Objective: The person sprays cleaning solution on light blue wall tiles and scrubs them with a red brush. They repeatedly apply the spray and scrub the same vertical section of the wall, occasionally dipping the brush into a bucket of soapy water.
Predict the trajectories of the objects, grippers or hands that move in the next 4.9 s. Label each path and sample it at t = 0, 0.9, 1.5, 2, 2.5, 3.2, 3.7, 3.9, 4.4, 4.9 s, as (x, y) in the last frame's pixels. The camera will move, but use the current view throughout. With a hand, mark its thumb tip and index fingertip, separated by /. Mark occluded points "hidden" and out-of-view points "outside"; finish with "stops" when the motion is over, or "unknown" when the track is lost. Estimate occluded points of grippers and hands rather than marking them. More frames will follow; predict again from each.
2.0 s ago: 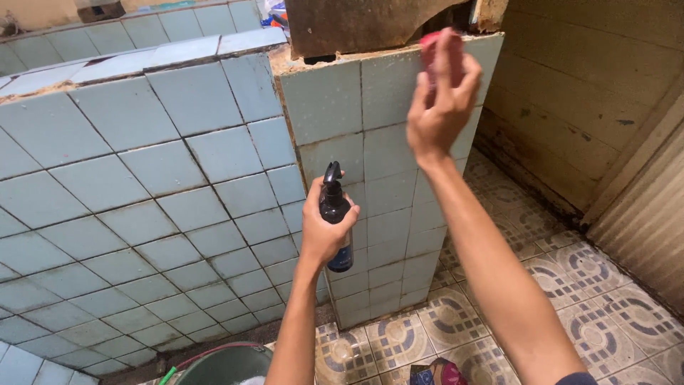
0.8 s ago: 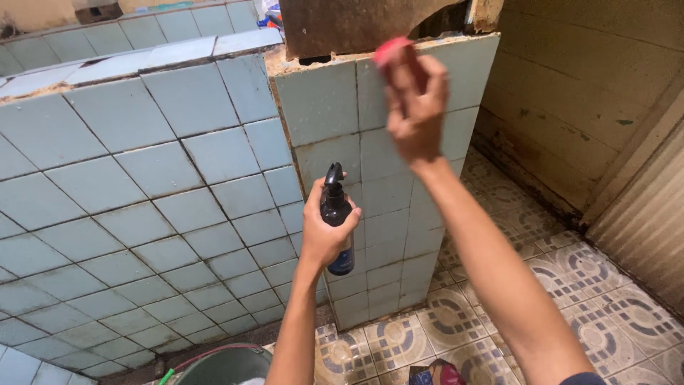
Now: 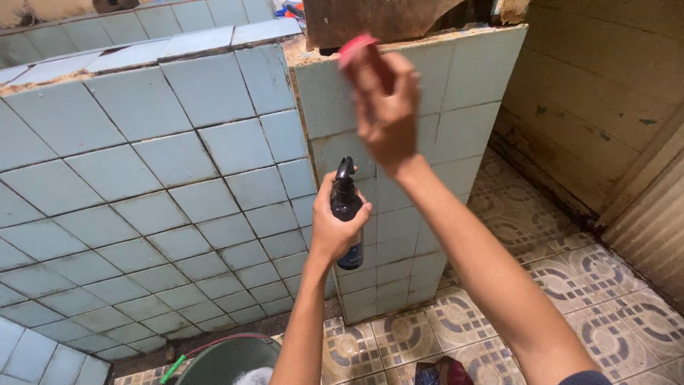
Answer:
dark spray bottle: (347, 211) (324, 213) (335, 220) (343, 226) (347, 223) (345, 221) (336, 222) (339, 222) (340, 228) (344, 228)
red scrub brush: (367, 64) (510, 41) (384, 81) (486, 78) (432, 96) (494, 76) (325, 94) (373, 75) (492, 61) (388, 73)
left hand: (368, 203)/(356, 173) (345, 204)/(331, 173) (356, 210)/(344, 183) (363, 218)/(352, 189) (368, 214)/(354, 185) (364, 210)/(352, 184) (355, 212)/(341, 189) (358, 212)/(345, 185) (360, 217)/(348, 188) (364, 218)/(351, 190)
right hand: (358, 85)/(361, 52) (497, 45)/(528, 15) (372, 91)/(374, 71) (474, 88)/(496, 53) (424, 87)/(434, 64) (484, 69)/(510, 42) (344, 106)/(309, 93) (378, 90)/(366, 65) (477, 77)/(504, 36) (381, 98)/(388, 60)

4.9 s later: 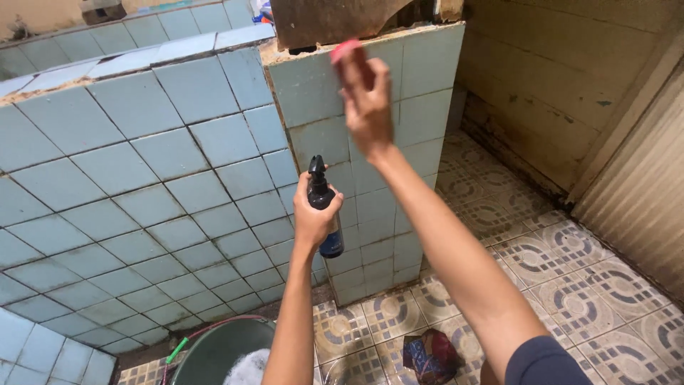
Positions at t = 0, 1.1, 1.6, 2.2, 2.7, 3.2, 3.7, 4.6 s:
dark spray bottle: (323, 203) (318, 206) (312, 210) (318, 207) (317, 211) (314, 209) (311, 208) (307, 208)
red scrub brush: (353, 66) (312, 69) (365, 55) (398, 45) (287, 84) (464, 45) (351, 63) (464, 114)
left hand: (340, 193)/(328, 170) (334, 196)/(322, 172) (328, 198)/(316, 175) (335, 197)/(323, 174) (333, 200)/(321, 189) (329, 198)/(317, 175) (326, 197)/(313, 174) (325, 200)/(309, 173)
right hand: (350, 88)/(349, 55) (316, 83)/(303, 60) (366, 75)/(364, 45) (389, 62)/(401, 27) (298, 92)/(268, 81) (454, 56)/(477, 25) (353, 82)/(347, 50) (453, 121)/(476, 95)

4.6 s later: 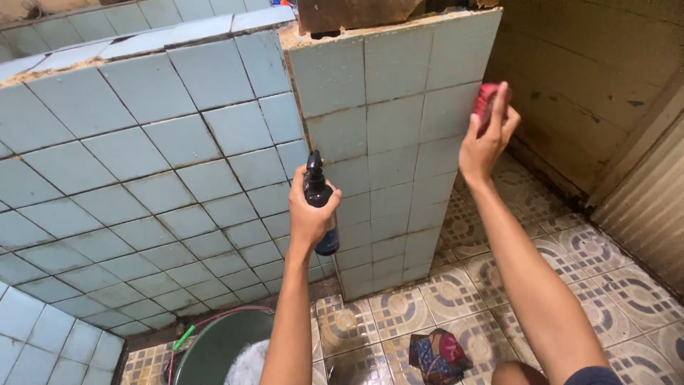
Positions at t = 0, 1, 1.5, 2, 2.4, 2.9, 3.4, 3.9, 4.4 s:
dark spray bottle: (320, 201) (442, 144) (375, 154) (322, 170) (318, 188) (329, 192) (333, 199) (317, 204) (322, 203)
red scrub brush: (488, 108) (456, 214) (450, 214) (445, 214) (444, 214) (450, 187) (403, 38) (301, 61) (500, 21)
left hand: (339, 194)/(323, 165) (458, 149)/(452, 119) (392, 151)/(374, 122) (337, 161)/(315, 136) (332, 180)/(313, 157) (348, 185)/(322, 151) (348, 190)/(329, 162) (330, 194)/(309, 173) (336, 193)/(315, 170)
right hand: (476, 115)/(504, 87) (452, 210)/(477, 198) (448, 210)/(473, 194) (442, 211)/(466, 194) (442, 212)/(467, 194) (440, 186)/(474, 163) (390, 46)/(419, 18) (301, 64)/(287, 46) (494, 23)/outside

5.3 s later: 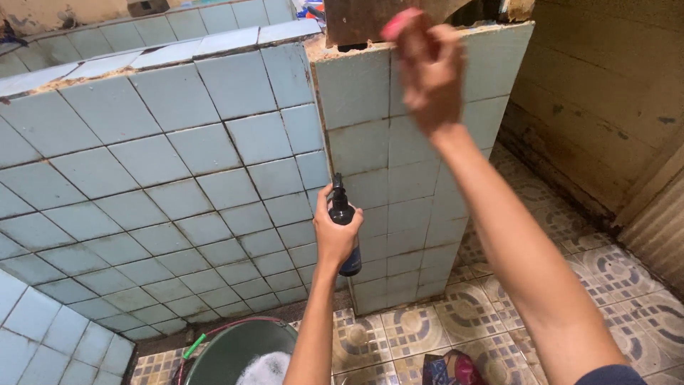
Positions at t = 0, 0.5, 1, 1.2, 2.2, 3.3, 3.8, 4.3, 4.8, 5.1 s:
dark spray bottle: (343, 220) (344, 222) (335, 226) (336, 229) (351, 233) (348, 242) (349, 244) stops
red scrub brush: (411, 37) (476, 26) (341, 85) (466, 31) (331, 81) (328, 78) (331, 121) (332, 61) (337, 56) (321, 53)
left hand: (358, 211)/(338, 187) (359, 212)/(339, 188) (354, 220)/(331, 194) (350, 218)/(333, 195) (368, 226)/(347, 200) (364, 236)/(350, 210) (365, 238)/(351, 211) (369, 239)/(355, 212) stops
right hand: (403, 52)/(421, 33) (462, 36)/(497, 2) (346, 101)/(325, 81) (456, 47)/(476, 13) (332, 97)/(310, 74) (338, 78)/(301, 80) (337, 124)/(306, 130) (338, 69)/(305, 59) (352, 66)/(313, 52) (334, 74)/(297, 42)

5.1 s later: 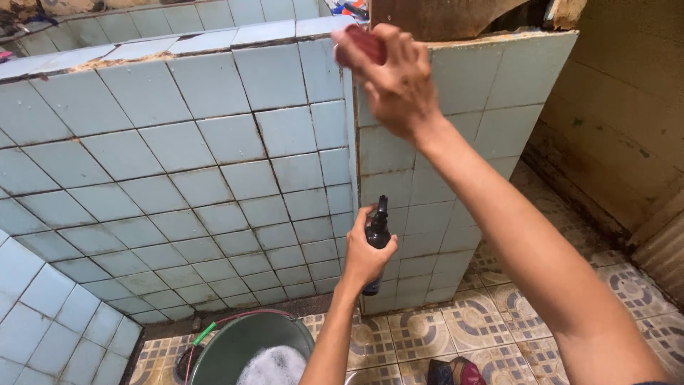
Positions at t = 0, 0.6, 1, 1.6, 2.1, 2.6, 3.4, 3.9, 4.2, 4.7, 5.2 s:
dark spray bottle: (376, 241) (378, 239) (384, 240) (388, 241) (390, 243) (388, 243) (388, 246) (378, 246) (334, 236) (347, 240) (336, 238)
red scrub brush: (362, 47) (520, 23) (546, 35) (522, 60) (476, 94) (509, 96) (391, 145) (470, 110) (359, 160) (376, 76) (373, 186)
left hand: (394, 237)/(382, 210) (396, 236)/(383, 207) (401, 237)/(390, 208) (406, 243)/(393, 211) (407, 242)/(395, 209) (406, 241)/(394, 211) (405, 246)/(394, 214) (395, 246)/(382, 214) (354, 230)/(333, 204) (363, 233)/(347, 206) (352, 230)/(337, 206)
right hand: (371, 70)/(341, 34) (508, 36)/(530, 1) (529, 45)/(567, 12) (508, 73)/(535, 37) (463, 106)/(486, 74) (497, 106)/(527, 79) (391, 155)/(375, 140) (456, 121)/(472, 94) (360, 173)/(342, 163) (370, 83)/(354, 73) (373, 197)/(348, 201)

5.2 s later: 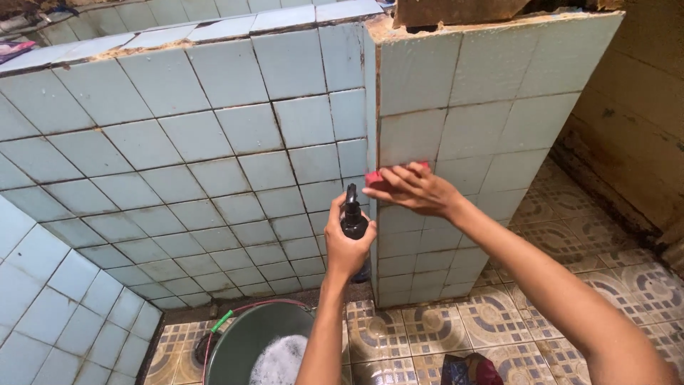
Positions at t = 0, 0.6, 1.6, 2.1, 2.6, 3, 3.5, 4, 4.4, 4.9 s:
dark spray bottle: (355, 230) (360, 231) (363, 232) (376, 233) (414, 233) (427, 227) (414, 227) (404, 230) (399, 232) (396, 232)
red scrub brush: (393, 178) (405, 43) (416, 50) (419, 134) (563, 123) (447, 148) (560, 133) (509, 135) (549, 125) (482, 138)
left hand: (371, 222)/(356, 197) (378, 225)/(362, 197) (382, 227)/(364, 197) (395, 230)/(380, 200) (432, 231)/(419, 200) (447, 226)/(434, 194) (432, 223)/(418, 194) (422, 228)/(408, 198) (417, 230)/(403, 200) (415, 229)/(401, 199)
right hand: (392, 189)/(367, 192) (406, 46)/(381, 36) (411, 68)/(392, 45) (431, 147)/(403, 133) (543, 128)/(580, 102) (438, 167)/(440, 141) (541, 141)/(590, 113) (495, 146)/(538, 112) (525, 133)/(585, 102) (468, 149)/(506, 114)

